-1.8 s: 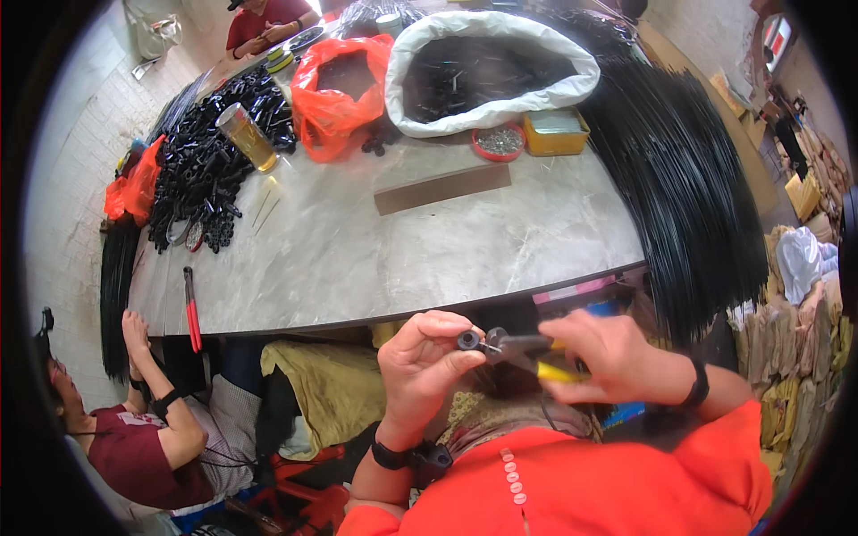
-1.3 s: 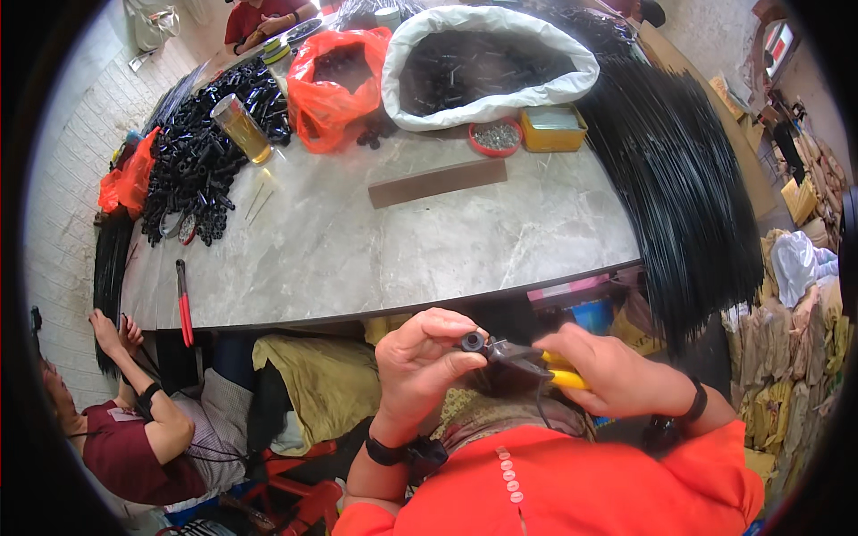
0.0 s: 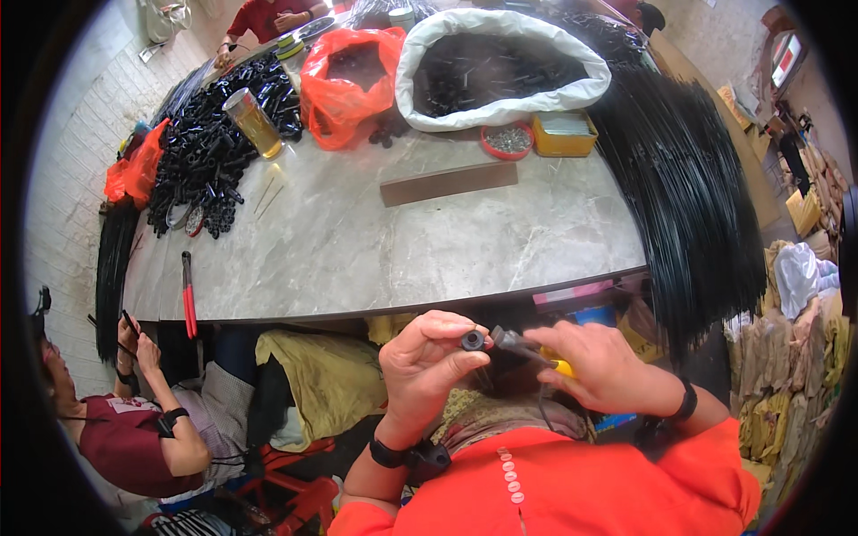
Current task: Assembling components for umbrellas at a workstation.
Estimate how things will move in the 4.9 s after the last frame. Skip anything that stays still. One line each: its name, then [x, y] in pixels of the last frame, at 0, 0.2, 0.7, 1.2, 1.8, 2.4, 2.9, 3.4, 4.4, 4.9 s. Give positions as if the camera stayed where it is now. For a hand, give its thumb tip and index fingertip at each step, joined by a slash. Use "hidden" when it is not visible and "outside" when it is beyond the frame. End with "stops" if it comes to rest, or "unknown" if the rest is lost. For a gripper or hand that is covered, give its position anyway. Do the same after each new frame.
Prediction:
yellow-handled end-cutting pliers: [536, 355] [532, 357] [530, 356] [531, 344] [542, 211] [548, 215] stops
black umbrella frame with ribs: [473, 342] [477, 344] [477, 344] [478, 336] [490, 313] stops
left hand: [484, 357]/[467, 332] [486, 359]/[469, 334] [486, 358]/[470, 334] [486, 351]/[471, 330] [445, 351]/[419, 291] unknown
right hand: [544, 379]/[534, 339] [543, 375]/[531, 327] [545, 373]/[536, 325] [544, 362]/[543, 332] [541, 226]/[556, 209] [773, 458]/[752, 469] unknown

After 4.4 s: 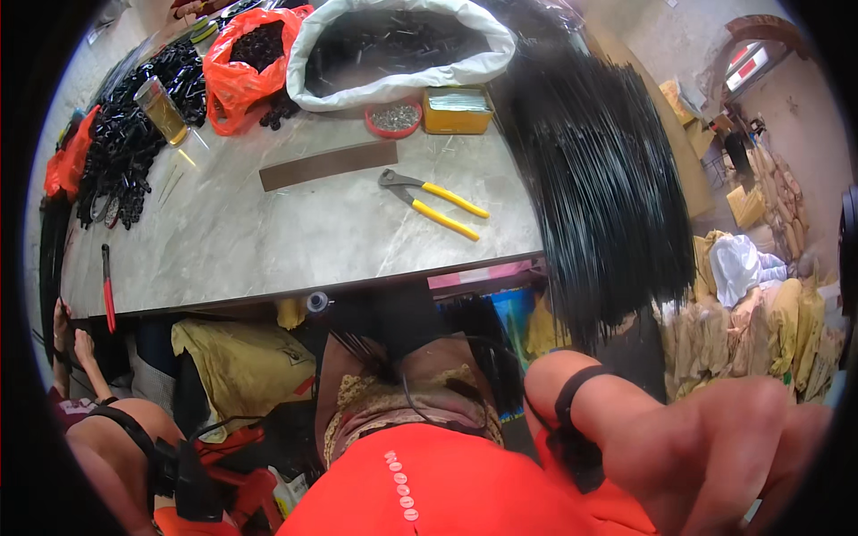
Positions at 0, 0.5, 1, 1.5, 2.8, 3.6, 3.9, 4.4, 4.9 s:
black umbrella frame with ribs: [320, 306] [320, 306] [320, 306] [320, 306] [294, 331] [306, 333] [296, 336] [286, 346] [289, 343]
small metal pin: hidden hidden hidden hidden hidden hidden [339, 307] [312, 338] [312, 338]
right hand: [708, 529]/[692, 521] [724, 514]/[691, 490] [439, 256]/[440, 250] [402, 268]/[403, 263] [408, 113]/[405, 111] [381, 230]/[373, 231] [352, 305]/[345, 300] [326, 343]/[324, 334] [325, 344]/[321, 332]

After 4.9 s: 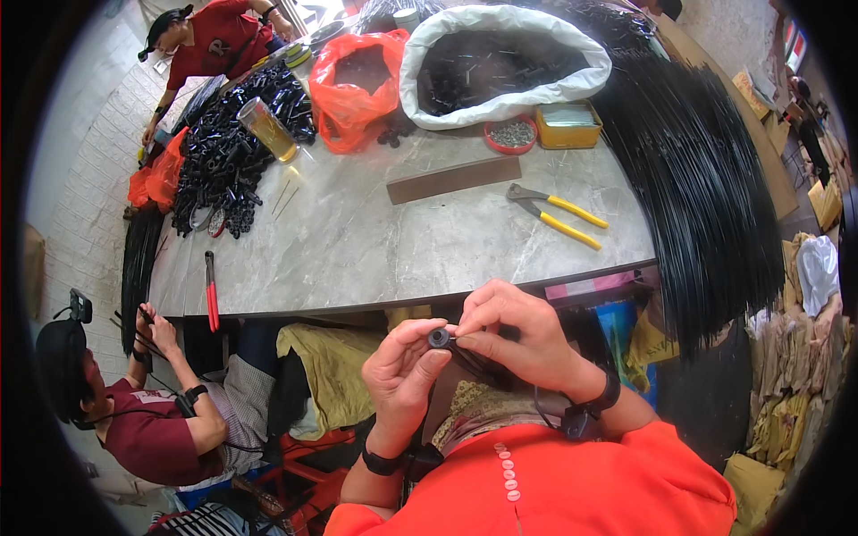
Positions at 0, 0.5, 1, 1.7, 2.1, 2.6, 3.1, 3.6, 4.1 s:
yellow-handled end-cutting pliers: [548, 209] [548, 209] [548, 209] [548, 209] [548, 209] [548, 209] [548, 209] [554, 201] [551, 295]
black umbrella frame with ribs: [440, 339] [440, 340] [439, 341] [425, 327] [430, 321] [432, 319] [428, 311] [429, 318] [427, 323]
left hand: [443, 353]/[437, 321] [446, 351]/[438, 321] [447, 352]/[445, 325] [433, 337]/[430, 309] [439, 333]/[430, 309] [443, 332]/[434, 305] [438, 323]/[433, 304] [437, 329]/[432, 307] [435, 335]/[431, 313]
right hand: [465, 344]/[465, 331] [464, 343]/[463, 330] [461, 346]/[462, 333] [449, 336]/[451, 322] [449, 324]/[453, 316] [448, 324]/[446, 314] [497, 289]/[489, 256] [551, 220]/[573, 199] [548, 328]/[539, 318]

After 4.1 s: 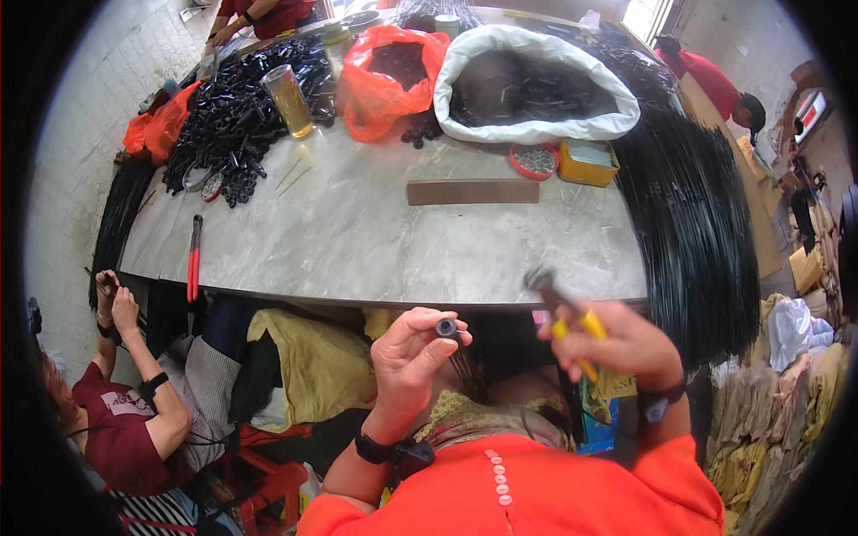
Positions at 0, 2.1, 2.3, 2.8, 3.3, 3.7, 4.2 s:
yellow-handled end-cutting pliers: [566, 316] [527, 367] [529, 366] [534, 361] [527, 350] [519, 348] [508, 349]
black umbrella frame with ribs: [448, 328] [461, 342] [463, 344] [459, 341] [444, 336] [446, 339] [434, 334]
left hand: [453, 341]/[449, 318] [464, 355]/[463, 331] [467, 357]/[464, 332] [464, 354]/[457, 332] [453, 353]/[446, 325] [456, 355]/[447, 327] [438, 345]/[436, 317]
right hand: [561, 346]/[549, 336] [531, 392]/[518, 372] [533, 392]/[525, 375] [527, 383]/[540, 380] [532, 377]/[546, 367] [523, 374]/[544, 368] [505, 367]/[516, 365]

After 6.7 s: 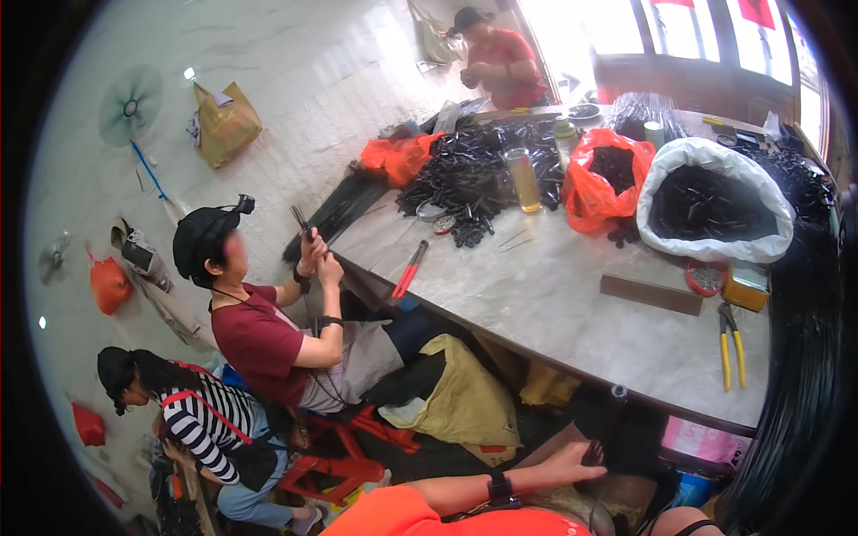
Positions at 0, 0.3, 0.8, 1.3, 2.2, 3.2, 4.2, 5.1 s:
black umbrella frame with ribs: [599, 440] [592, 439] [564, 438] [526, 438] [567, 434] [602, 433] [571, 427] [621, 416]
left hand: [603, 469]/[595, 463] [600, 468]/[591, 466] [579, 457]/[576, 455] [552, 455]/[552, 453] [511, 415]/[522, 406] [533, 427]/[544, 403] [545, 436]/[558, 416] [568, 452]/[594, 430]

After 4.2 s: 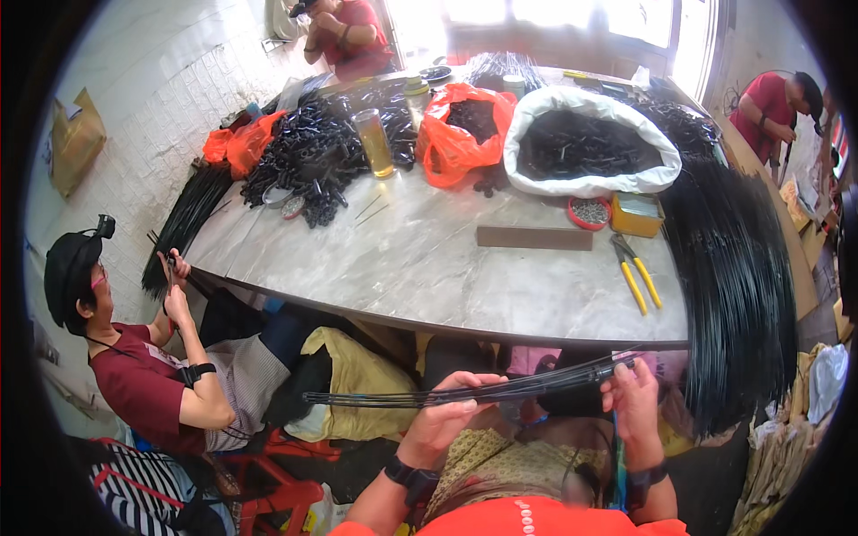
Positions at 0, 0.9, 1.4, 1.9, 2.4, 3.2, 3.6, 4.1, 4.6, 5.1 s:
black umbrella frame with ribs: [496, 390] [548, 364] [650, 320] [622, 335] [597, 326] [602, 341] [590, 355] [579, 346] [557, 345] [562, 352]
left hand: [474, 407]/[479, 383] [505, 415]/[521, 385] [501, 410]/[511, 403] [581, 363]/[592, 331] [563, 359]/[569, 347] [555, 367]/[562, 350] [523, 382]/[531, 376] [515, 377]/[523, 375] [513, 367]/[532, 361] [529, 382]/[538, 382]
right hand: [619, 365]/[620, 365] [680, 311]/[665, 318] [756, 238]/[738, 232] [676, 230]/[646, 231] [661, 224]/[636, 226] [625, 250]/[639, 250] [617, 256]/[616, 271] [601, 277]/[603, 275] [587, 282]/[581, 273] [585, 286]/[585, 289]

